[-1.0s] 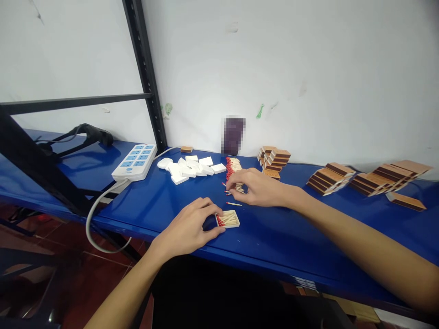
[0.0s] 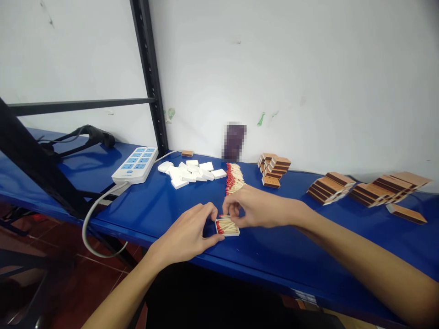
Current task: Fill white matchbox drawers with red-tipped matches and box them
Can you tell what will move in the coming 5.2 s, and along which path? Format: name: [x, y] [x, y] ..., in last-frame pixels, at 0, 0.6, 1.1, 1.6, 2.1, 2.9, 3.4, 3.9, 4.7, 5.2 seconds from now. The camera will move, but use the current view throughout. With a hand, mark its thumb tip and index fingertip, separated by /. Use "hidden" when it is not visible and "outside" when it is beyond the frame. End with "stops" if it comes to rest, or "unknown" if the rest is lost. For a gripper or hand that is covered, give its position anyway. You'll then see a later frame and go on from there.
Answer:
brown matchbox sleeve: hidden [284, 205] [284, 205] [284, 205] [284, 205] [248, 226] [246, 218] [231, 237] [337, 175] [335, 177]
left hand: [223, 236]/[215, 224] [223, 237]/[222, 225] [224, 236]/[228, 222] [223, 234]/[223, 226] [224, 234]/[226, 225] [223, 232]/[230, 213] [222, 232]/[228, 215] [230, 260]/[230, 213] [225, 228]/[228, 215] [215, 189]/[217, 181]
right hand: [238, 222]/[230, 219] [236, 223]/[226, 222] [240, 230]/[230, 227] [241, 231]/[231, 229] [241, 239]/[231, 233] [250, 240]/[241, 222] [250, 228]/[243, 215] [236, 250]/[226, 235] [334, 179]/[335, 175] [298, 176]/[292, 173]

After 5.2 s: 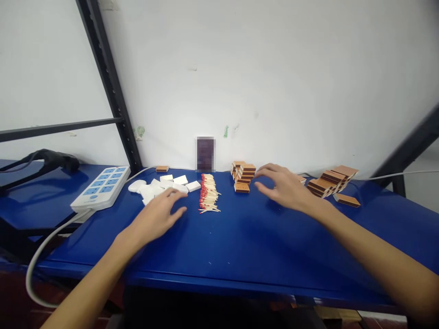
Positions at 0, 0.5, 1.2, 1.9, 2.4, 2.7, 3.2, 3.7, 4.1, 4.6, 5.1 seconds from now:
white matchbox drawer: [181, 189] [179, 189] [195, 242] [192, 244] [195, 244] [195, 245] [194, 249] [200, 243] [207, 240] [204, 239] [199, 239]
brown matchbox sleeve: [242, 187] [242, 187] [245, 198] [242, 201] stops
red-tipped match: hidden hidden hidden [212, 215] [212, 226] [206, 235] [195, 253] hidden hidden hidden hidden
left hand: [185, 206]/[188, 197] [179, 192]/[182, 186] [191, 232]/[191, 228] [180, 225]/[163, 245] [183, 251]/[189, 256] [183, 252]/[189, 251] [198, 261]/[192, 243] [198, 251]/[199, 240] [204, 250]/[206, 236] [202, 249]/[204, 237] [201, 246]/[200, 240]
right hand: [258, 184]/[254, 181] [227, 208]/[228, 206] [250, 200]/[248, 198] [219, 215]/[223, 221] [221, 229]/[225, 232] [204, 240]/[206, 243] [203, 246]/[205, 250] [213, 220]/[209, 219] [209, 219]/[210, 223] [208, 215]/[213, 218] [210, 243]/[213, 244]

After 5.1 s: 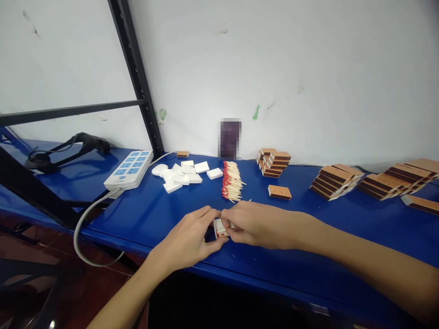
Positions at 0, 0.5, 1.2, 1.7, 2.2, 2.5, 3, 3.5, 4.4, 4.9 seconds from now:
right hand: [234, 234]/[238, 236] [242, 234]/[250, 238] [239, 214]/[245, 220] [252, 204]/[250, 207] [237, 215]/[243, 217] [247, 215]/[250, 217] [233, 233]/[234, 232] [236, 200]/[241, 204] [234, 233]/[240, 233] [233, 207]/[240, 206]

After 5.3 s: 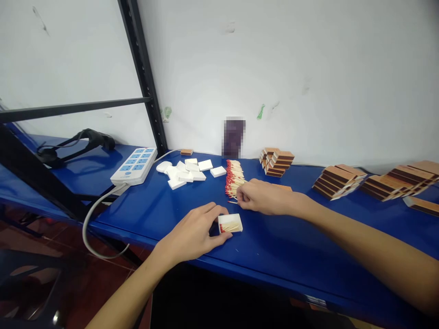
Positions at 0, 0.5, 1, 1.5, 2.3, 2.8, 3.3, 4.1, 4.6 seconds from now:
right hand: [242, 203]/[246, 206] [240, 201]/[244, 206] [247, 212]/[239, 212] [240, 212]/[239, 214] [240, 227]/[243, 230] [234, 204]/[229, 205] [240, 206]/[244, 209] [231, 201]/[227, 203] [235, 207]/[240, 212]

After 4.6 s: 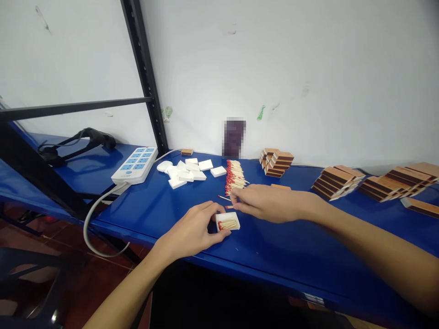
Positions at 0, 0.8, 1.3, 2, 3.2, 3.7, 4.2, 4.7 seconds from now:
red-tipped match: hidden hidden hidden hidden [232, 199] [232, 214] hidden hidden
right hand: [235, 207]/[240, 211] [235, 198]/[239, 201] [235, 196]/[236, 200] [239, 219]/[241, 223] [240, 199]/[244, 203] [248, 214]/[249, 218] [233, 226]/[236, 226] [238, 193]/[240, 197]

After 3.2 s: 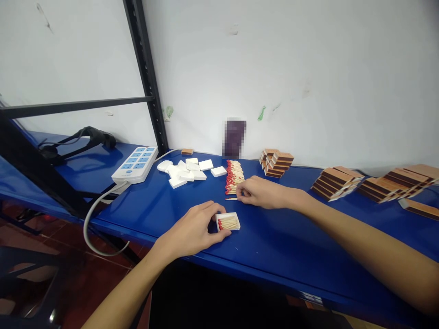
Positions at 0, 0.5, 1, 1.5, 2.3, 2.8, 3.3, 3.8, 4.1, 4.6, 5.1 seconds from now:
red-tipped match: [232, 199] [233, 214] hidden hidden hidden hidden hidden hidden hidden hidden hidden
red-tipped match: hidden hidden hidden hidden hidden [243, 222] [243, 222] [243, 222] [238, 210] hidden hidden
right hand: [241, 199]/[244, 203] [248, 214]/[249, 218] [234, 225]/[236, 226] [239, 193]/[241, 197] [242, 200]/[248, 203] [242, 203]/[246, 206] [245, 210]/[247, 210] [244, 218]/[245, 216] [244, 210]/[248, 215] [240, 197]/[241, 199] [242, 199]/[244, 201]

